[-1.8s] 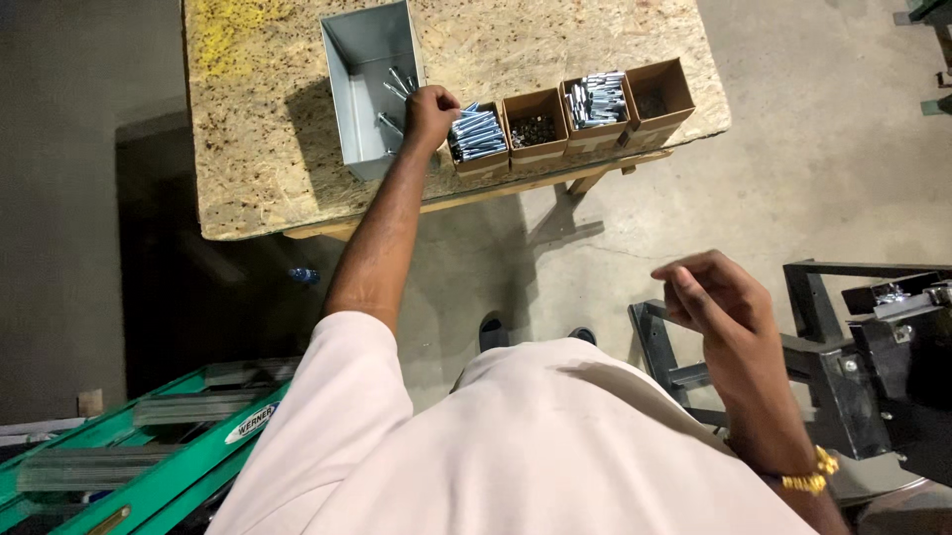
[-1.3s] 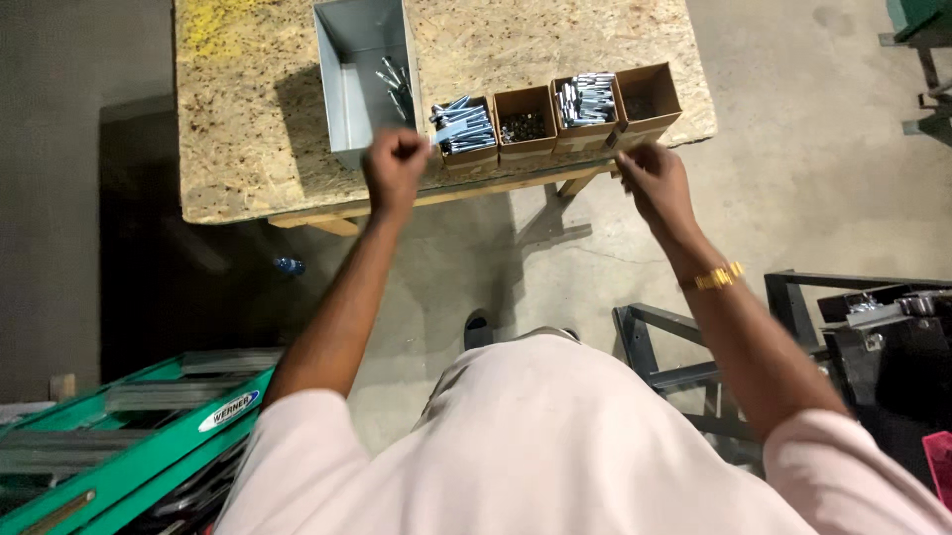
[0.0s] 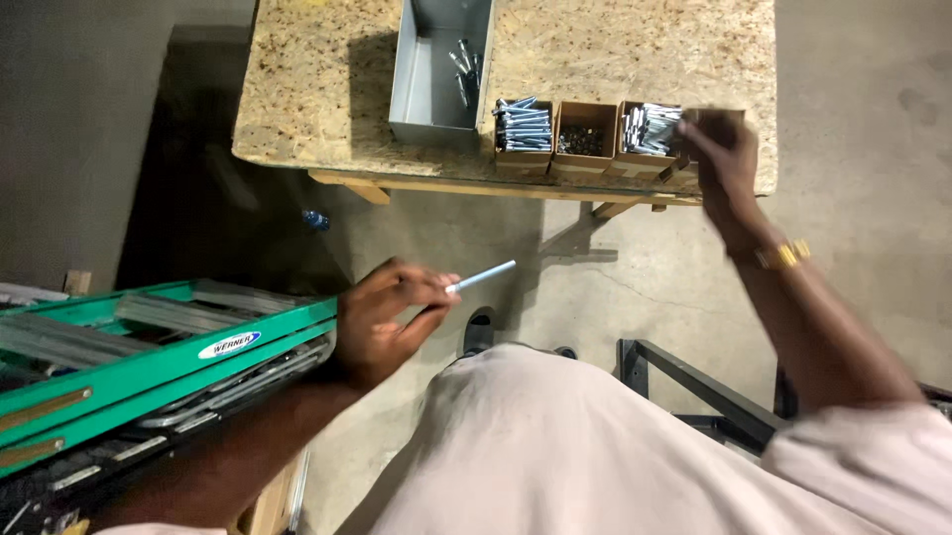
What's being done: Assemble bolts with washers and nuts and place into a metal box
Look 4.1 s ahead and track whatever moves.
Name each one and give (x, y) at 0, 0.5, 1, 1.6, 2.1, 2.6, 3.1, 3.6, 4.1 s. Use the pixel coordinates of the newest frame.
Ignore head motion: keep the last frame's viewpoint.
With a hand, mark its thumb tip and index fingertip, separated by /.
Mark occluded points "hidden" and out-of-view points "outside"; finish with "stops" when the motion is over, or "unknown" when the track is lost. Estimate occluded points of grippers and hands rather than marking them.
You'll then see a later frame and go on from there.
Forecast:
threaded steel bolt: (480, 276) (574, 328) (577, 335) (606, 329) (736, 356) (821, 476) (849, 495) (841, 483) (834, 481)
slotted metal anchor sleeve: hidden (640, 279) (653, 297) (604, 324) (737, 358) (821, 479) (849, 498) (841, 487) (834, 485)
left hand: (456, 298)/(456, 298) (539, 360)/(533, 361) (538, 370)/(530, 368) (605, 379)/(575, 370) (691, 318)/(666, 299) (686, 131)/(693, 136) (685, 155)/(682, 146) (685, 150)/(688, 148) (686, 144)/(686, 151)
right hand: (670, 135)/(681, 123) (658, 274)/(645, 257) (669, 293)/(659, 271) (616, 325)/(593, 316) (745, 358)/(737, 325) (825, 463)/(823, 472) (851, 495)/(858, 490) (847, 483)/(848, 471) (839, 483)/(838, 475)

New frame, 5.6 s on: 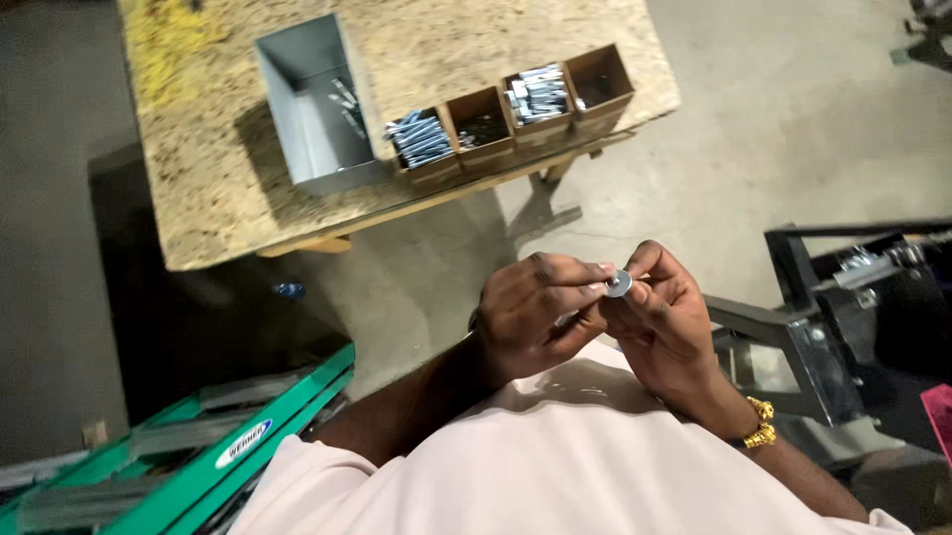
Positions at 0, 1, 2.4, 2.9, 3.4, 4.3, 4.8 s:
threaded steel bolt: hidden (688, 343) hidden hidden hidden (518, 371) (554, 355)
slotted metal anchor sleeve: hidden (695, 355) hidden hidden hidden hidden (562, 353)
flat steel washer: (617, 282) (687, 340) (542, 344) (516, 349) (531, 369) (523, 366) (534, 359)
small steel hex nut: hidden hidden (502, 366) (476, 374) (490, 398) (483, 398) (502, 388)
left hand: (605, 292)/(606, 295) (482, 125)/(492, 130) (512, 386)/(499, 365) (486, 398)/(455, 358) (494, 423)/(466, 381) (492, 425)/(474, 388) (506, 403)/(503, 393)
right hand: (632, 289)/(624, 280) (698, 351)/(686, 328) (544, 356)/(535, 334) (522, 349)/(517, 342) (534, 366)/(539, 352) (529, 379)/(524, 363) (534, 374)/(533, 358)

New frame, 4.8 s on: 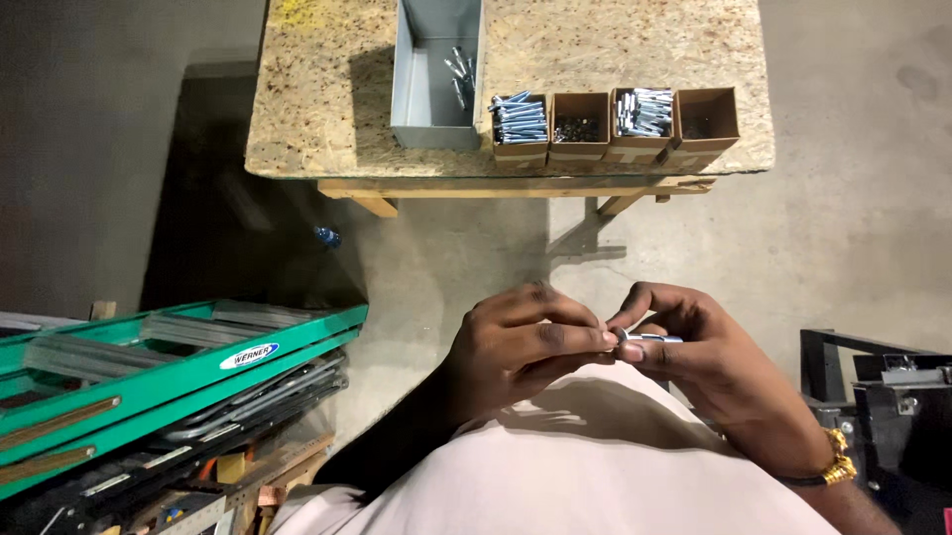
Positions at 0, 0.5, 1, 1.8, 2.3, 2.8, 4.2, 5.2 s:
threaded steel bolt: (643, 339) (684, 348) (723, 358) (710, 383) (630, 389) (546, 394) hidden hidden
slotted metal anchor sleeve: (652, 339) (697, 349) (731, 358) (720, 383) (652, 387) (562, 393) hidden hidden
flat steel washer: (620, 337) (662, 348) (696, 357) (685, 384) (628, 386) (545, 395) (493, 414) hidden
small steel hex nut: (611, 339) (666, 352) (710, 366) hidden hidden (509, 410) (443, 434) hidden
left hand: (609, 355)/(613, 342) (667, 371)/(655, 338) (706, 384)/(713, 368) (686, 430)/(696, 417) (604, 430)/(602, 411) (514, 453)/(501, 375) (438, 440)/(421, 401) (436, 433)/(383, 406)
right hand: (618, 350)/(617, 337) (664, 362)/(651, 338) (696, 369)/(691, 356) (689, 398)/(681, 388) (632, 402)/(628, 389) (548, 406)/(551, 390) (497, 416)/(495, 403) (479, 411)/(476, 411)

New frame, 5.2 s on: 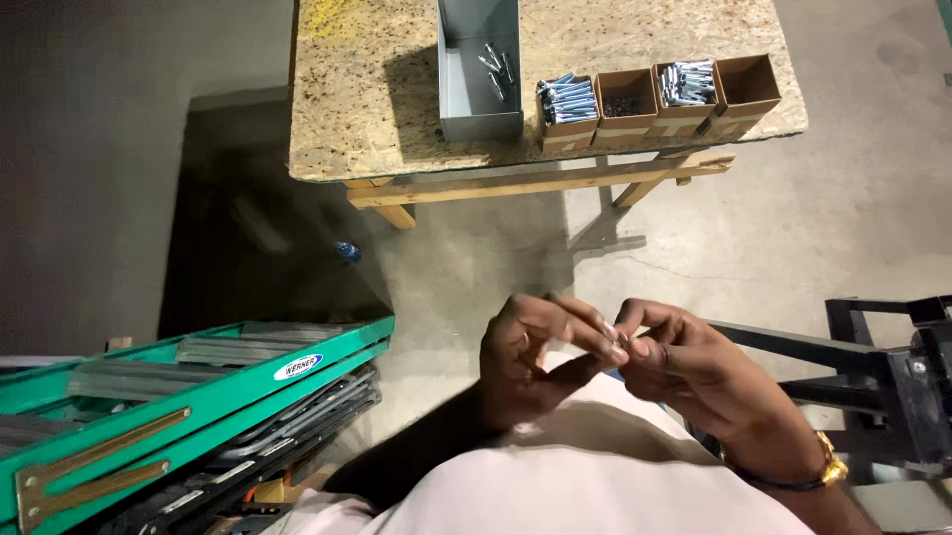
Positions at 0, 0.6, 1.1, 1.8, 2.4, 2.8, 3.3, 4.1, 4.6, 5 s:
threaded steel bolt: hidden (629, 284) (483, 108) hidden hidden hidden hidden hidden hidden hidden
slotted metal anchor sleeve: hidden (637, 284) (486, 108) hidden hidden hidden hidden hidden hidden hidden
threaded steel bolt: hidden hidden hidden (551, 93) (546, 79) (589, 83) (575, 170) (705, 137) (803, 129) (791, 144)
slotted metal anchor sleeve: hidden hidden hidden hidden hidden hidden hidden (785, 70) (847, 86) (847, 120)
left hand: (612, 361)/(560, 337) (606, 296)/(594, 280) (471, 105)/(471, 103) (544, 99)/(542, 99) (535, 81)/(540, 77) (569, 88)/(566, 87) (551, 192)/(545, 192) (686, 169)/(675, 168) (771, 167)/(767, 161) (748, 176)/(735, 172)
right hand: (630, 347)/(621, 351) (668, 301)/(639, 277) (755, 281)/(730, 273) (843, 238)/(811, 238) (781, 148)/(774, 156) (722, 106)/(718, 102) (684, 123)/(685, 118) (809, 56)/(804, 60) (893, 56)/(863, 56) (852, 95)/(844, 95)

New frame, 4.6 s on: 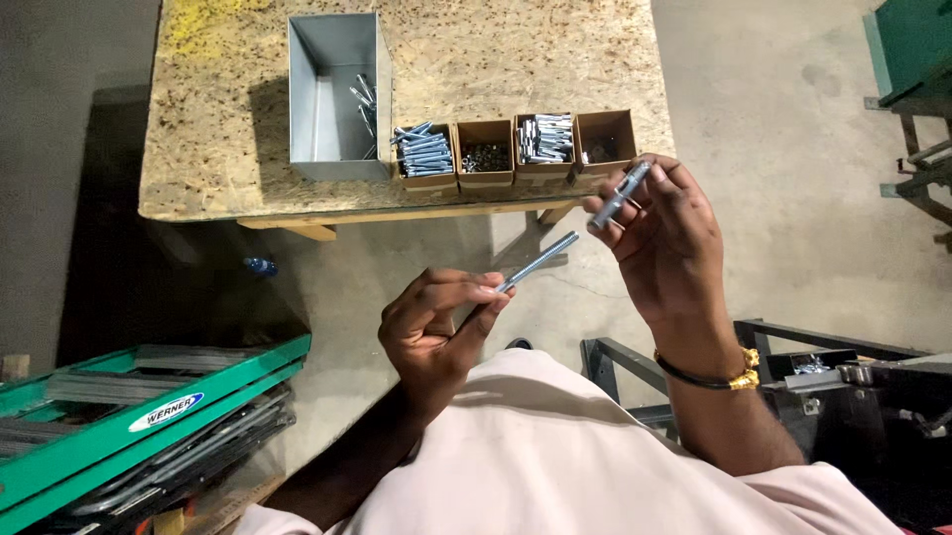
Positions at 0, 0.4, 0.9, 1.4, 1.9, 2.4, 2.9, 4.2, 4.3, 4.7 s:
threaded steel bolt: (538, 262) (525, 278) (559, 293) (571, 278) (653, 284) (699, 378) (717, 401) (653, 311) (663, 318) (697, 350)
slotted metal anchor sleeve: (620, 195) (606, 239) (589, 277) (571, 277) (655, 286) (702, 380) (720, 405) (656, 315) (664, 322) (700, 354)
flat steel washer: hidden hidden hidden hidden hidden hidden hidden (645, 297) (653, 302) (689, 336)
left hand: (509, 299)/(497, 297) (480, 311)/(465, 307) (506, 326)/(494, 325) (552, 329)/(517, 337) (593, 190)/(589, 189) (596, 140)/(601, 142) (614, 126)/(607, 131) (585, 229)/(584, 237) (532, 169)/(533, 174) (486, 147)/(494, 152)
right hand: (656, 171)/(637, 163) (608, 215)/(604, 212) (570, 284)/(579, 277) (568, 268)/(553, 302) (657, 279)/(652, 286) (701, 362)/(715, 391) (720, 379)/(722, 404) (660, 298)/(634, 286) (666, 307)/(641, 291) (698, 338)/(680, 329)

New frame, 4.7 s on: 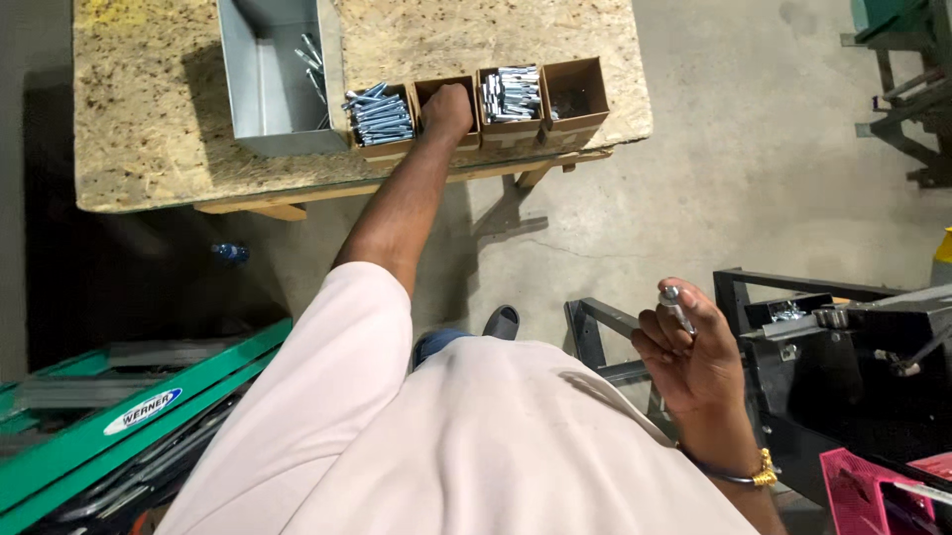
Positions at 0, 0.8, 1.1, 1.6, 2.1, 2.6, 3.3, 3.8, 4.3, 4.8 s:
threaded steel bolt: (678, 311) (675, 316) (633, 307) (478, 384) (427, 427) (366, 478) (397, 480) (372, 488) (371, 476) hidden
slotted metal anchor sleeve: (681, 315) (677, 321) (639, 311) hidden hidden hidden hidden hidden hidden hidden
flat steel washer: (669, 297) (665, 303) (625, 302) (471, 387) (381, 469) (366, 478) (397, 480) (374, 488) (371, 476) (366, 472)
small steel hex nut: hidden hidden hidden (429, 421) (317, 521) (313, 523) outside outside (315, 527) (300, 534)
left hand: (453, 111)/(463, 115) (457, 99)/(459, 99) (534, 188)/(534, 176) (439, 432)/(433, 422) outside/(307, 534) outside/(309, 519) outside outside/(306, 513) outside/(298, 527) outside
right hand: (679, 299)/(661, 290) (677, 305)/(655, 290) (633, 304)/(613, 287) (471, 393)/(468, 383) (382, 477)/(390, 475) (366, 483)/(385, 485) (399, 475)/(407, 480) (375, 496)/(382, 488) (371, 484)/(382, 480) (366, 474)/(376, 471)

